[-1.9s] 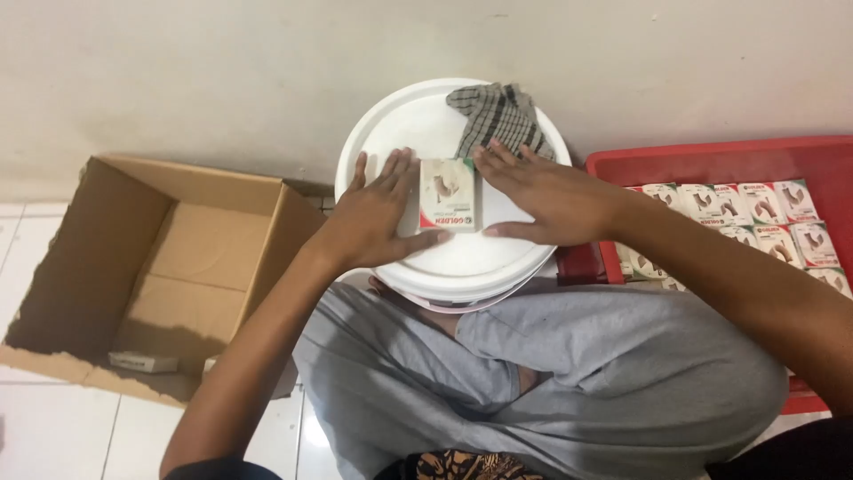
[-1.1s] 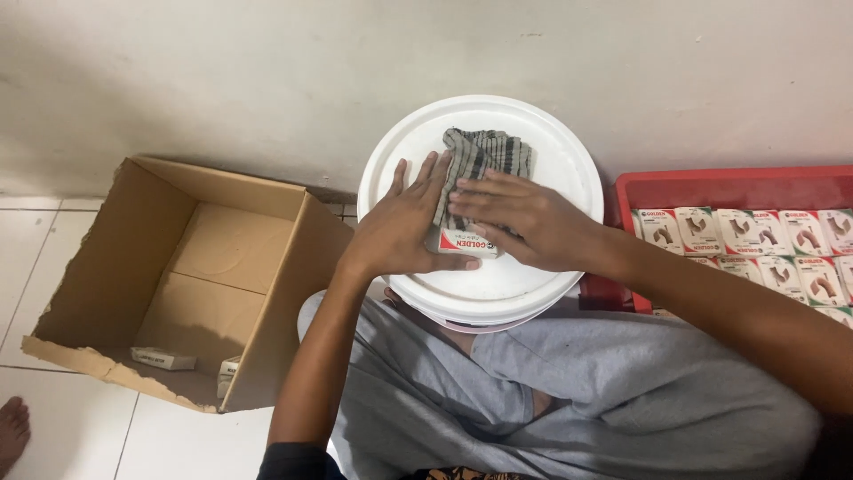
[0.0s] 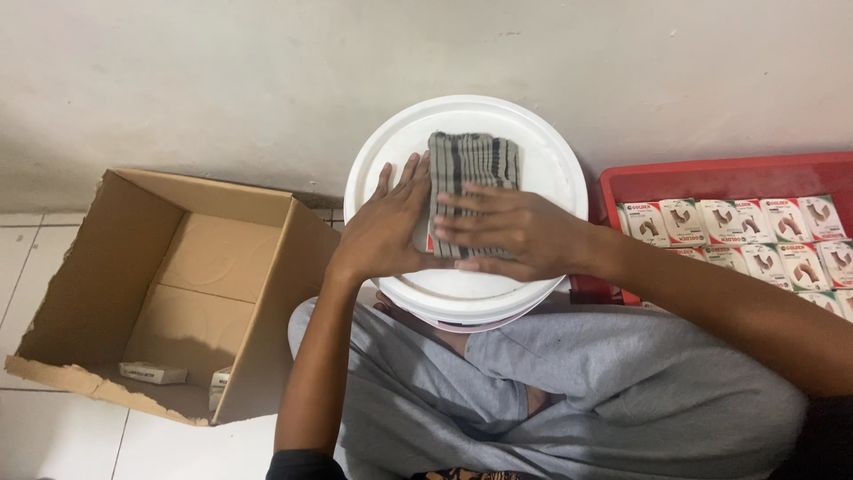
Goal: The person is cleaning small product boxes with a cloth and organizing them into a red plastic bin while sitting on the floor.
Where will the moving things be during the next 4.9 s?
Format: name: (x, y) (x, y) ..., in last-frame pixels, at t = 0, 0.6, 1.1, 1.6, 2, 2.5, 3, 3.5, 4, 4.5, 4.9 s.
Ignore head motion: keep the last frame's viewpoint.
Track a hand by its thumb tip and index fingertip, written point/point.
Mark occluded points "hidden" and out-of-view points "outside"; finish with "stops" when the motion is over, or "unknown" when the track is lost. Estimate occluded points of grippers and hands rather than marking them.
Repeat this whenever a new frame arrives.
small white Golden cable clips box: (454, 221) (457, 221) (458, 222) (458, 222) (458, 223) (458, 224) (458, 222) (457, 221) (458, 221) (458, 218) (459, 198)
gray checkered cloth: (472, 188) (477, 189) (476, 185) (479, 184) (475, 195) (474, 192) (478, 183) (478, 184) (478, 183) (521, 162) (521, 162)
left hand: (462, 275)/(440, 170) (460, 274)/(440, 171) (470, 274)/(445, 170) (466, 273)/(443, 171) (466, 274)/(441, 172) (464, 277)/(440, 171) (468, 274)/(441, 169) (470, 274)/(440, 171) (465, 273)/(442, 172) (452, 272)/(435, 157) (452, 244)/(449, 153)
right hand: (461, 269)/(436, 240) (460, 267)/(434, 233) (462, 259)/(436, 216) (462, 260)/(439, 203) (467, 289)/(433, 234) (463, 270)/(437, 217) (464, 256)/(440, 200) (466, 252)/(440, 200) (474, 239)/(446, 210) (480, 269)/(470, 175) (480, 235)/(468, 155)

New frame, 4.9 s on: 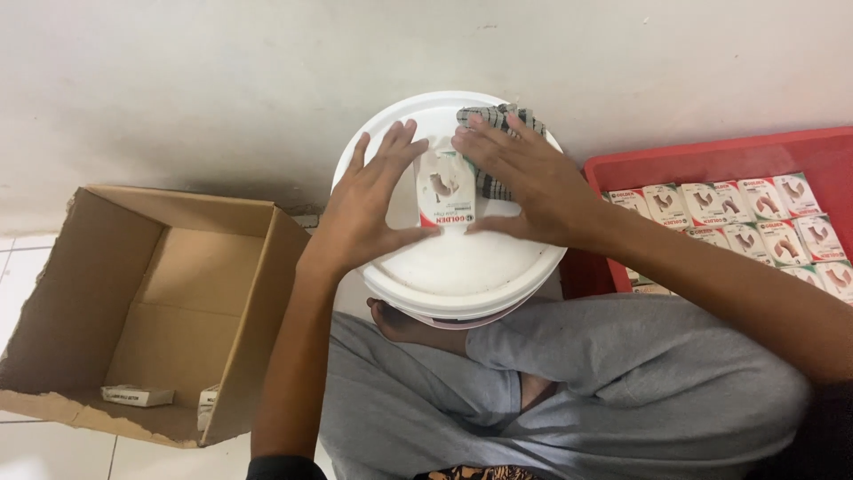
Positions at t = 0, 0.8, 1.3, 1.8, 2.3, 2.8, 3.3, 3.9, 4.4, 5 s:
small white Golden cable clips box: (446, 191) (453, 211) (443, 215) stops
gray checkered cloth: (503, 147) (503, 147) (503, 147) (482, 169) (462, 187) (464, 180) (462, 179) (473, 162) (473, 164) (471, 190)
left hand: (441, 237)/(433, 145) (438, 210)/(421, 222) (440, 272)/(407, 183) (451, 269)/(435, 175) (448, 268)/(425, 177) stops
right hand: (469, 227)/(452, 146) (468, 211)/(470, 211) (495, 230)/(473, 180) (473, 227)/(439, 208) (452, 262)/(418, 236) (447, 255)/(417, 214) (449, 255)/(417, 202) (442, 246)/(420, 189) (456, 264)/(426, 198) (469, 296)/(430, 246)

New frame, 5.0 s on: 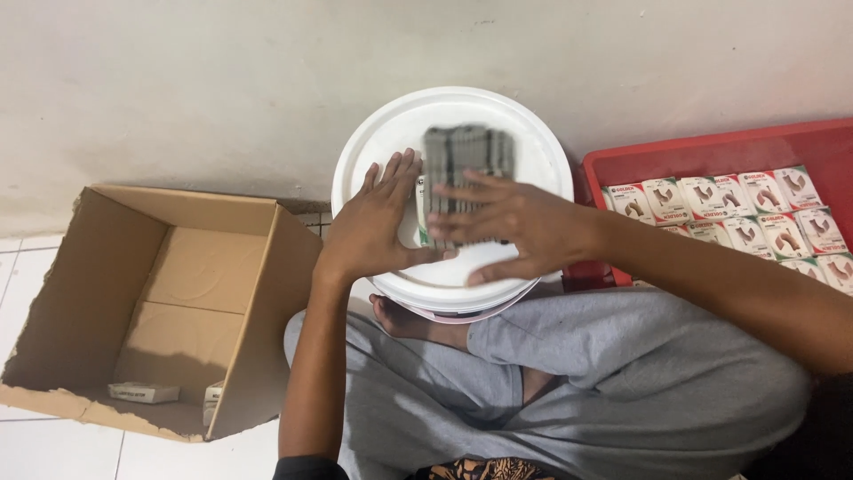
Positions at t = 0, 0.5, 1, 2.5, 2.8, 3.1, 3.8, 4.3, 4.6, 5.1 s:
gray checkered cloth: (468, 181) (459, 181) (455, 177) (454, 165) (457, 158) (459, 158) (458, 165) (456, 178) (469, 146) (491, 130)
right hand: (469, 288)/(430, 239) (468, 286)/(431, 242) (449, 270)/(413, 230) (446, 256)/(411, 213) (444, 253)/(414, 204) (445, 236)/(418, 181) (446, 261)/(411, 213) (456, 288)/(414, 232) (458, 242)/(430, 179) (481, 192)/(464, 161)

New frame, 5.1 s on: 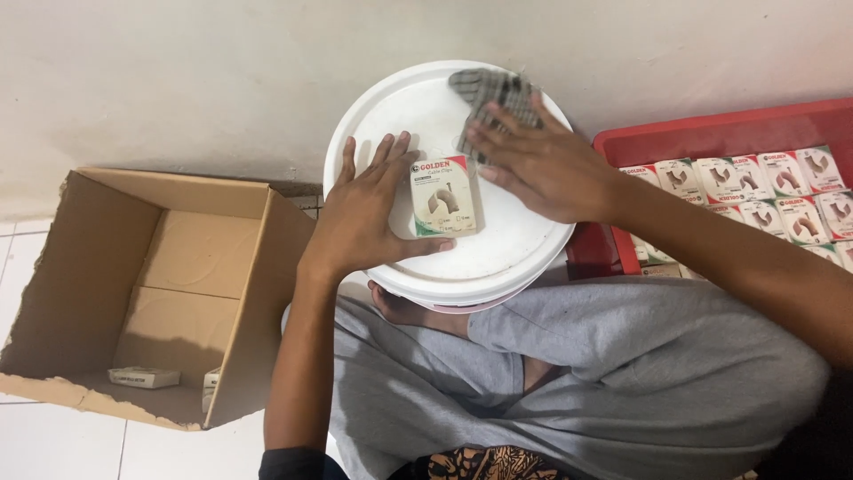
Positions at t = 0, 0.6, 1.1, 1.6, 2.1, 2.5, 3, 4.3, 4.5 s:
small white Golden cable clips box: (444, 196) (436, 176) (437, 197) (429, 201) (424, 202) (432, 197) stops
gray checkered cloth: (494, 111) (494, 119) (494, 119) (494, 119) (490, 130) (458, 157) (453, 160) stops
left hand: (450, 252)/(422, 152) (425, 234)/(418, 126) (428, 173)/(416, 177) (424, 210)/(404, 200) (430, 262)/(397, 143) (446, 254)/(420, 148) (449, 252)/(418, 151) (442, 253)/(411, 153) (444, 255)/(411, 152)
right hand: (483, 179)/(465, 143) (456, 228)/(440, 130) (455, 171)/(448, 153) (454, 202)/(458, 188) (472, 195)/(468, 137) (458, 222)/(421, 204) (450, 230)/(417, 195) (443, 240)/(406, 217) (438, 224)/(405, 200)

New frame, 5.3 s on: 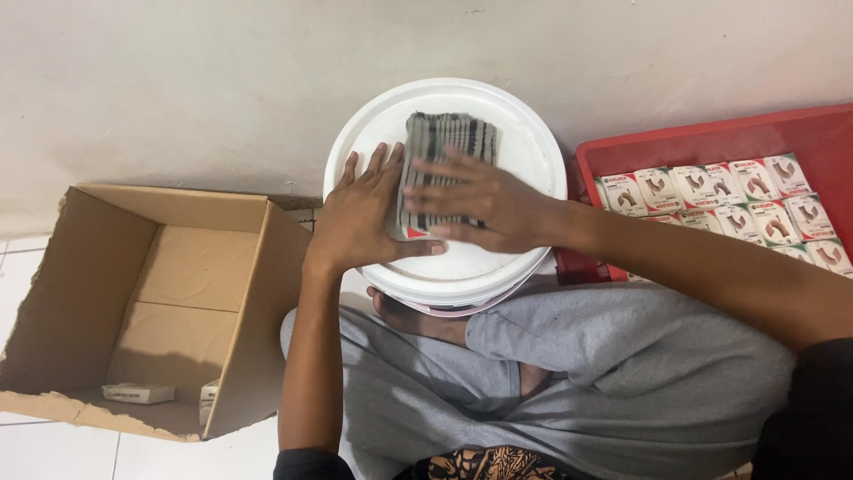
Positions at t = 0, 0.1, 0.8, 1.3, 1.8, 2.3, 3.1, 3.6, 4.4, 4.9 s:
right hand: (438, 235)/(404, 210) (436, 235)/(406, 218) (435, 205)/(409, 174) (437, 203)/(413, 172) (437, 210)/(411, 182) (437, 215)/(409, 187) (437, 251)/(405, 223) (440, 250)/(411, 227) (435, 209)/(413, 184) (436, 205)/(414, 178)

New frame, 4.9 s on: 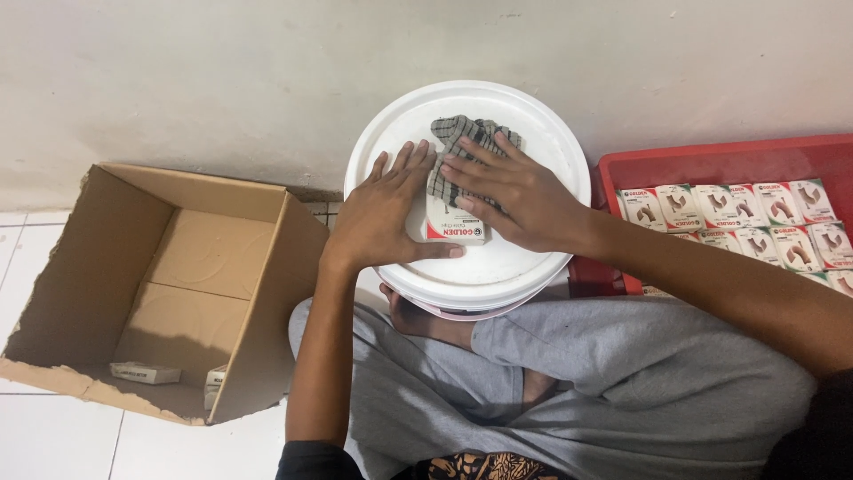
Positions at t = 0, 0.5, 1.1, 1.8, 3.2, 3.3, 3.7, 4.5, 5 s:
gray checkered cloth: (475, 161) (475, 156) (477, 162) (470, 179) (512, 136) (520, 133) stops
left hand: (464, 260)/(438, 158) (463, 260)/(438, 157) (465, 262)/(438, 158) (462, 260)/(435, 158) (464, 265)/(437, 149) (452, 259)/(434, 147) (440, 245)/(446, 145) (448, 190)/(426, 198) (435, 254)/(422, 187)
right hand: (462, 206)/(441, 177) (466, 199)/(443, 170) (464, 213)/(439, 184) (462, 238)/(436, 219) (495, 183)/(483, 151) (486, 226)/(469, 159) (474, 247)/(463, 149) (480, 190)/(487, 211) (482, 247)/(463, 191)

